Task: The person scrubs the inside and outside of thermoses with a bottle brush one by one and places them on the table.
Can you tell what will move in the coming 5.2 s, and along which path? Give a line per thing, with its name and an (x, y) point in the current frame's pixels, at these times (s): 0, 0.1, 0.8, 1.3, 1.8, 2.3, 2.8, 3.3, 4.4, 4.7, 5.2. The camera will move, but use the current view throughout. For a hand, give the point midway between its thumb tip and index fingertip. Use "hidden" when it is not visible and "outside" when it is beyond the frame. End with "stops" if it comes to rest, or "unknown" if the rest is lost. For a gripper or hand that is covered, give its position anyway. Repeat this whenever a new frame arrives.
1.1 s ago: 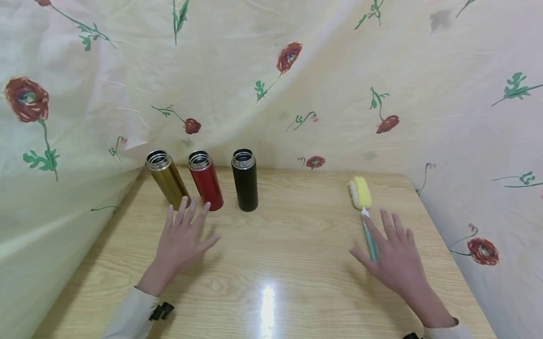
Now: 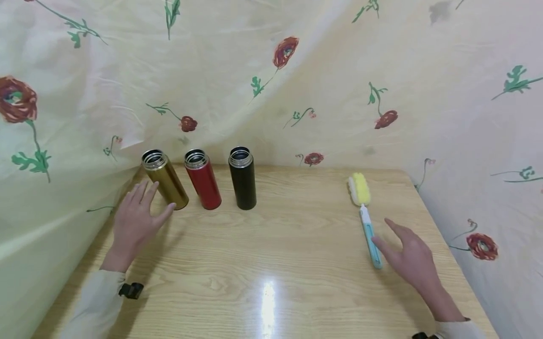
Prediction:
gold thermos: (166, 181) (166, 181) (166, 181) (166, 181) (166, 181) (166, 181) (166, 180) (166, 180) (165, 194) (172, 201) (192, 208)
bottle brush with blue handle and yellow sponge: (366, 217) (366, 217) (366, 217) (364, 217) (360, 213) (366, 210) (373, 205) (379, 202) (390, 198) (392, 196) (393, 187)
left hand: (174, 195) (172, 194) (163, 188) (165, 184) (169, 182) (171, 181) (173, 181) (172, 179) (171, 191) (178, 201) (199, 210)
right hand: (389, 229) (389, 230) (382, 238) (380, 243) (388, 242) (397, 233) (413, 224) (429, 215) (450, 190) (452, 185) (457, 171)

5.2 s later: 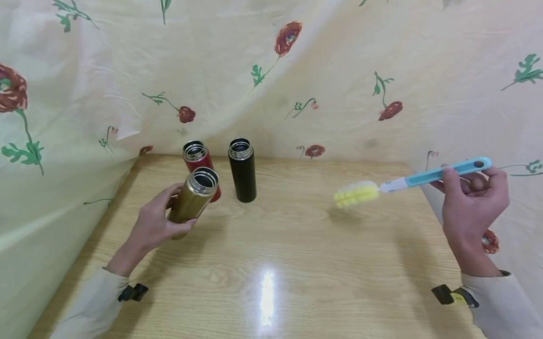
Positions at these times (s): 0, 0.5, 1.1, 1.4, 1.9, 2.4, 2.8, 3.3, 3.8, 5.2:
gold thermos: (191, 202) (211, 205) (227, 209) (233, 210) (239, 214) (242, 215) (245, 217) (249, 220) (251, 222) (253, 223)
bottle brush with blue handle and yellow sponge: (403, 183) (402, 172) (394, 156) (383, 149) (359, 144) (347, 145) (342, 148) (338, 149) (335, 151) (325, 163)
left hand: (198, 204) (218, 209) (233, 213) (238, 215) (246, 218) (250, 217) (253, 218) (257, 218) (260, 218) (263, 220)
right hand: (466, 166) (468, 150) (470, 131) (458, 122) (430, 111) (412, 110) (404, 110) (396, 110) (390, 112) (377, 126)

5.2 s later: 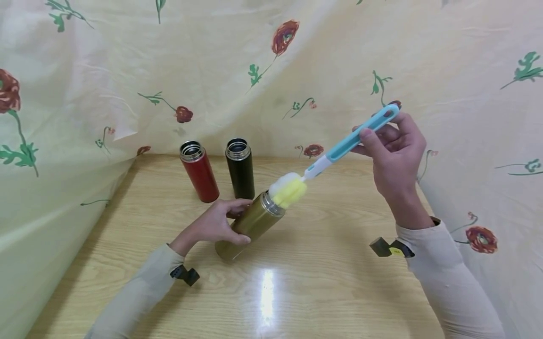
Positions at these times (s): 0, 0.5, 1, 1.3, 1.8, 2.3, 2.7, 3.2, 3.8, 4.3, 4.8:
gold thermos: (251, 224) (250, 224) (253, 224) (253, 224) (253, 224) (252, 224) (253, 223) (261, 218) (260, 218) (257, 220) (253, 223)
bottle brush with blue handle and yellow sponge: (322, 164) (319, 166) (317, 168) (316, 170) (313, 171) (307, 178) (304, 181) (291, 194) stops
right hand: (375, 126) (371, 129) (369, 133) (367, 134) (361, 137) (354, 144) (351, 147) (332, 167) (325, 174) (325, 172) (334, 164)

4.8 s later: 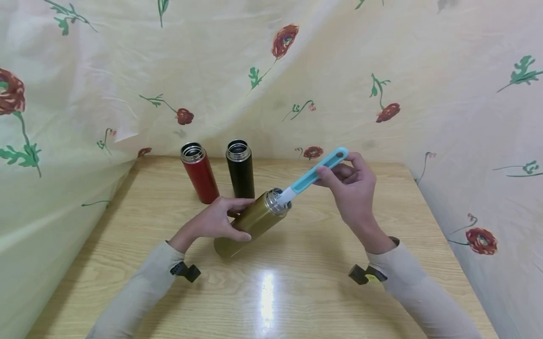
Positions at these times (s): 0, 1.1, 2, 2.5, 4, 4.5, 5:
bottle brush with blue handle and yellow sponge: (288, 195) (296, 193) (302, 190) (300, 190) (282, 206) (284, 204) (291, 198)
right hand: (332, 165) (345, 160) (353, 157) (349, 157) (321, 181) (327, 175) (336, 166)

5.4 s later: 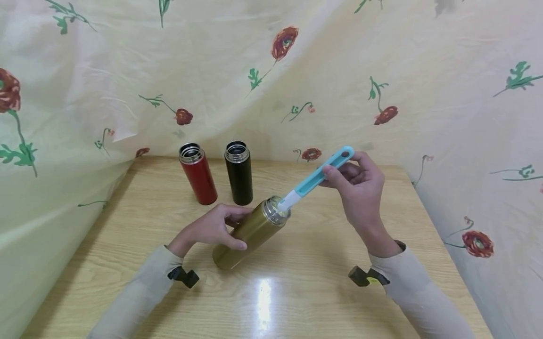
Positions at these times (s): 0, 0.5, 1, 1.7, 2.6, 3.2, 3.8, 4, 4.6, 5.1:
bottle brush with blue handle and yellow sponge: (292, 199) (293, 197) (296, 196) (299, 194) (300, 195) (282, 206) (283, 208) stops
right hand: (338, 164) (339, 162) (344, 160) (349, 159) (348, 162) (322, 178) (320, 186) (320, 186) (321, 186) (329, 181)

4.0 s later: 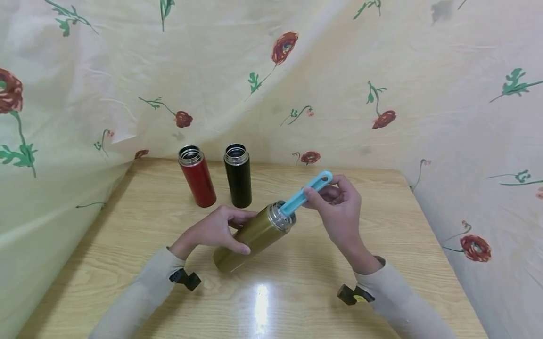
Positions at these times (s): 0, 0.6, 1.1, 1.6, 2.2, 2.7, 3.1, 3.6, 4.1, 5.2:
bottle brush with blue handle and yellow sponge: (283, 212) (283, 212) (283, 213) (291, 211) (297, 206) (299, 205) (299, 204) (300, 202) (297, 208) (286, 215)
right hand: (319, 188) (320, 188) (328, 183) (338, 179) (345, 175) (348, 172) (349, 171) (350, 169) (343, 175) (327, 190)

